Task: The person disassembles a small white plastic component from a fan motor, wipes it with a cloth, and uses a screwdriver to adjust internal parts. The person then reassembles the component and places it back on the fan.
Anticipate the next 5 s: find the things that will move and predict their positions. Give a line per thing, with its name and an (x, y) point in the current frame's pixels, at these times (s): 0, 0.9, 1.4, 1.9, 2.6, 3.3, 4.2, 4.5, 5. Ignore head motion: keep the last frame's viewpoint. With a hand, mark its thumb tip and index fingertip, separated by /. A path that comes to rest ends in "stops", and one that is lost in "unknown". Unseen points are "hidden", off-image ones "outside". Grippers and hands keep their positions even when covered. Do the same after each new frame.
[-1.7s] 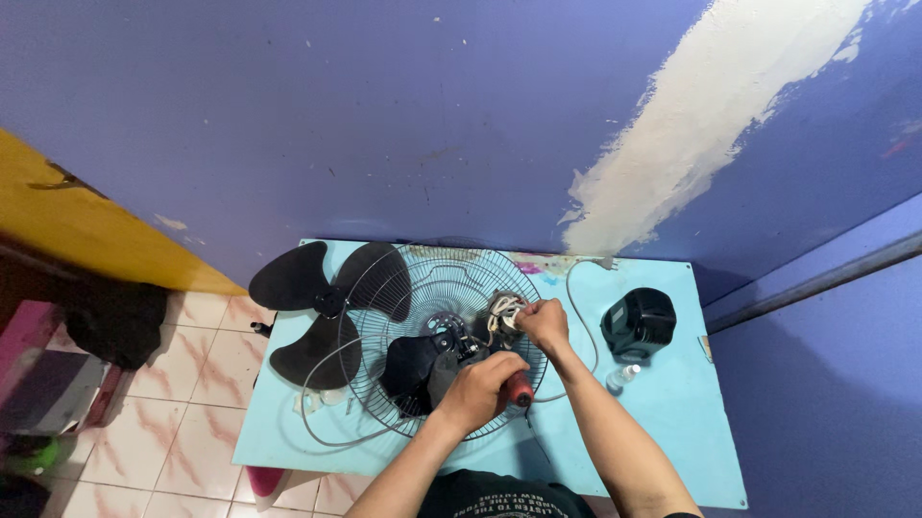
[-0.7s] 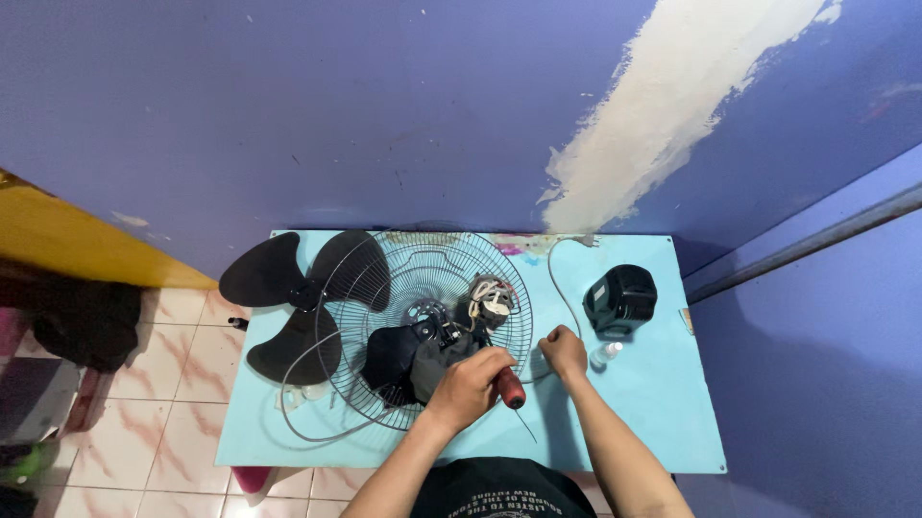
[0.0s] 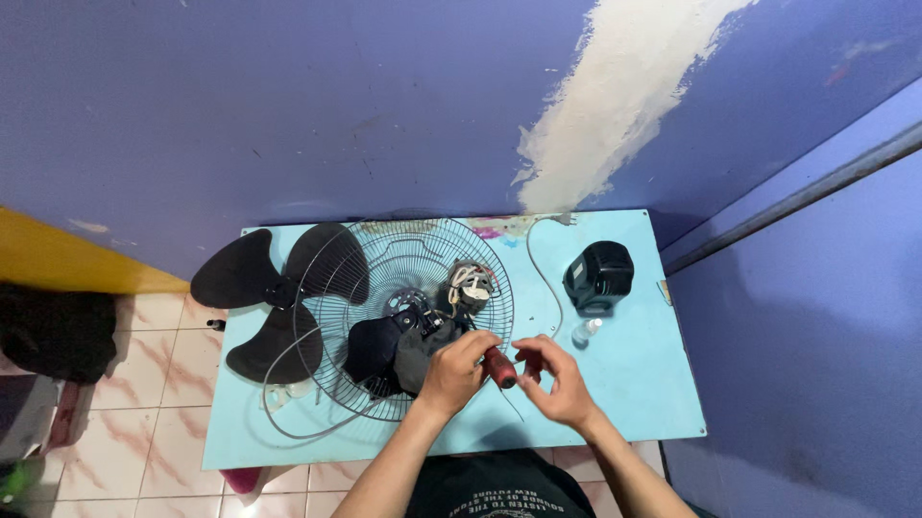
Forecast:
red-handled screwdriver: (497, 361) (493, 365) (489, 358) (492, 361) (495, 350) (559, 319) (544, 305) stops
left hand: (485, 358)/(495, 339) (476, 365)/(488, 338) (475, 352)/(488, 332) (478, 349)/(487, 333) (459, 307)/(459, 292) stops
right hand: (520, 376)/(518, 347) (489, 384)/(497, 360) (495, 390)/(495, 362) (487, 388)/(501, 354) (498, 377)/(502, 349) (559, 349)/(574, 332) (543, 348)/(546, 333) (515, 322)/(526, 312) (470, 306)/(483, 297)

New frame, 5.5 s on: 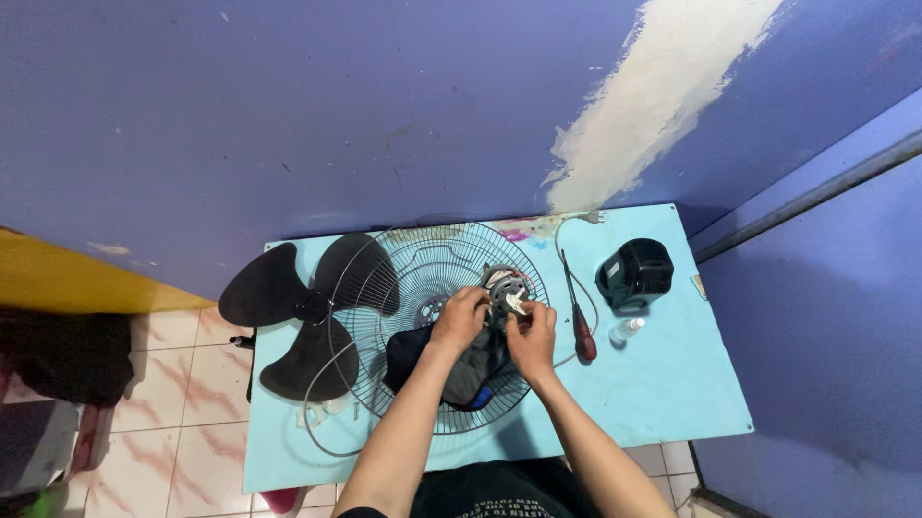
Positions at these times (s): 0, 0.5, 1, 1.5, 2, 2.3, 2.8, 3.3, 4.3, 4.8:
white and grey plastic fan gearbox: (517, 307) (511, 337) hidden hidden hidden hidden hidden hidden (530, 345) (541, 355)
left hand: (485, 307)/(485, 296) (480, 304)/(483, 296) (488, 305)/(486, 299) (489, 310)/(493, 301) (490, 307)/(486, 294) (488, 320)/(488, 305) (487, 316)/(485, 302) (512, 337)/(509, 332) (533, 347)/(501, 350) (531, 367)/(508, 346)
right hand: (511, 316)/(523, 307) (511, 350)/(517, 336) (505, 317)/(508, 309) (500, 308)/(496, 308) (499, 308)/(493, 309) (500, 306)/(495, 310) (496, 308)/(500, 315) (518, 328)/(512, 331) (572, 329)/(569, 318) (567, 351)/(565, 339)

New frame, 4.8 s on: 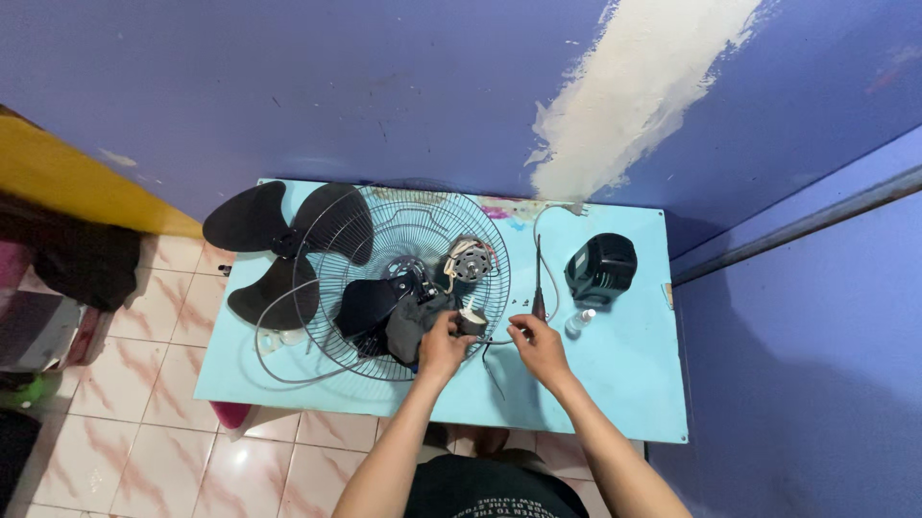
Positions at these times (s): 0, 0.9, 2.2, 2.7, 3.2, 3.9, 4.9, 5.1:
white and grey plastic fan gearbox: (470, 321) (453, 321) (423, 287) (430, 295) stops
left hand: (472, 340)/(455, 316) (459, 347)/(451, 299) (422, 304)/(422, 269) (438, 317)/(423, 276) (441, 306)/(430, 274) (441, 306)/(430, 272) (450, 312)/(430, 268) (451, 316)/(427, 267)
right hand: (510, 330)/(511, 319) (482, 318)/(478, 311) (446, 322)/(445, 308) (442, 327)/(445, 321) (450, 323)/(446, 328) (461, 320)/(448, 331) (481, 303)/(473, 300) (462, 300)/(459, 284)

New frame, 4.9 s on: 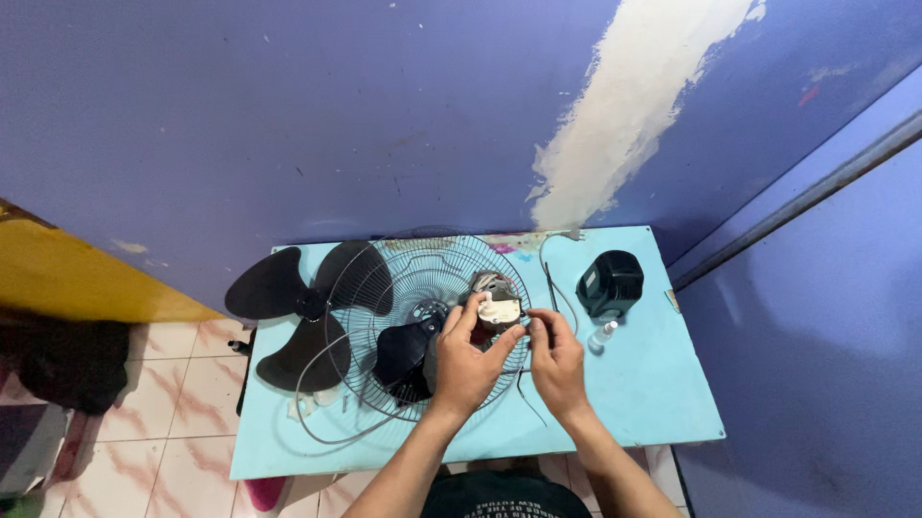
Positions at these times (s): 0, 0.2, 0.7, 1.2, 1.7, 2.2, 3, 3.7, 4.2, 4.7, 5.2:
white and grey plastic fan gearbox: (500, 314) (502, 316) (498, 308) (496, 297) (496, 301) (491, 298) (497, 298) (494, 301) (503, 311) (486, 298) (495, 299)
left hand: (519, 330)/(492, 294) (516, 335)/(489, 293) (513, 323)/(487, 282) (514, 310)/(491, 278) (515, 311)/(489, 282) (510, 310)/(487, 281) (514, 310)/(492, 283) (511, 319)/(482, 277) (519, 333)/(498, 287) (507, 312)/(480, 281) (514, 310)/(489, 279)
right hand: (533, 322)/(524, 321) (525, 318)/(523, 303) (514, 322)/(513, 296) (510, 335)/(500, 327) (507, 334)/(511, 332) (510, 335)/(506, 330) (523, 335)/(513, 337) (525, 331)/(519, 323) (513, 305)/(512, 299) (514, 329)/(522, 315) (512, 334)/(506, 335)

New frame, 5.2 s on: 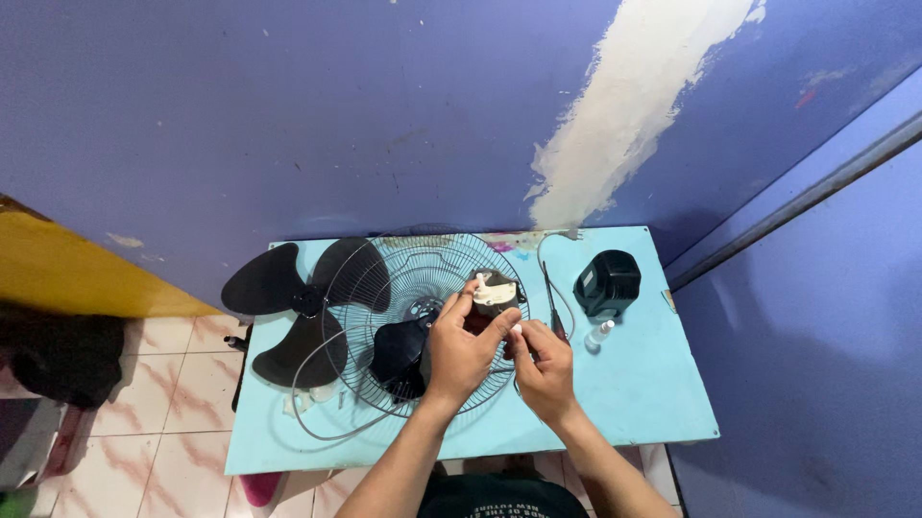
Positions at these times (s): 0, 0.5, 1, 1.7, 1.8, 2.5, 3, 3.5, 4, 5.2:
white and grey plastic fan gearbox: (496, 298) (497, 299) (500, 301) (503, 304) (503, 304) (504, 309) (502, 308) (505, 313) (507, 317) (514, 317)
left hand: (514, 310)/(490, 278) (514, 313)/(495, 288) (516, 314)/(499, 289) (519, 317)/(495, 286) (519, 319)/(498, 286) (521, 324)/(503, 288) (519, 322)/(496, 286) (487, 297)/(496, 299) (491, 301)/(499, 304) (518, 340)/(498, 286)
right hand: (511, 333)/(506, 335) (525, 328)/(508, 338) (517, 332)/(507, 335) (534, 328)/(513, 336) (536, 327)/(513, 334) (531, 328)/(516, 341) (530, 330)/(517, 339) (531, 328)/(518, 344) (531, 326)/(521, 346) (544, 334)/(522, 346)

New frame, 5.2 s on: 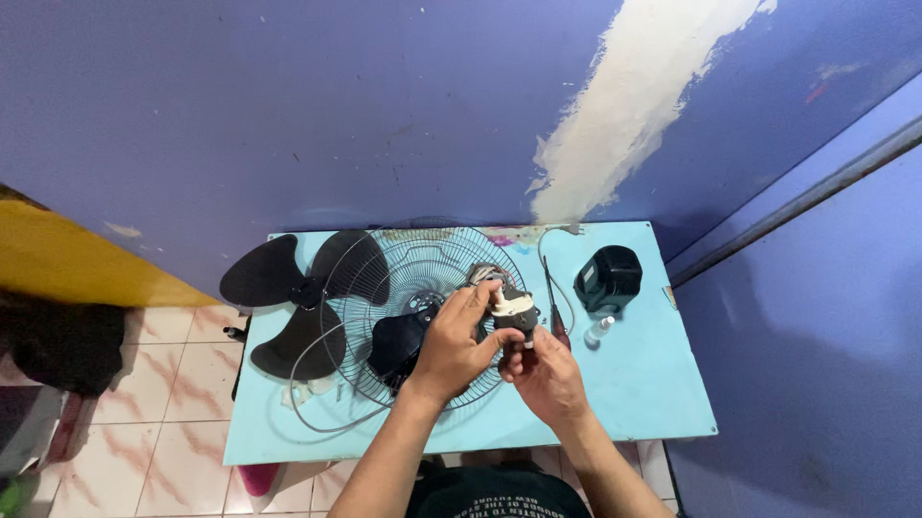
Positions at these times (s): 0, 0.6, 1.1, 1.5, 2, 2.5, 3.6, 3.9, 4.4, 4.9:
white and grey plastic fan gearbox: (514, 312) (509, 309) (502, 318) (514, 320) (502, 329) (499, 316) (490, 301) (491, 302) (497, 308) (506, 308)
left hand: (518, 335)/(498, 281) (526, 338)/(493, 272) (519, 336)/(494, 282) (495, 306)/(495, 292) (482, 298)/(481, 305) (510, 335)/(504, 291) (497, 315)/(491, 279) (493, 318)/(492, 281) (497, 321)/(499, 289) (504, 320)/(490, 284)
right hand: (545, 329)/(522, 341) (519, 341)/(514, 336) (512, 350)/(507, 340) (513, 344)/(524, 298) (499, 354)/(509, 308) (519, 333)/(521, 313) (525, 324)/(502, 333) (526, 326)/(504, 333) (511, 339)/(513, 296) (510, 333)/(512, 295)

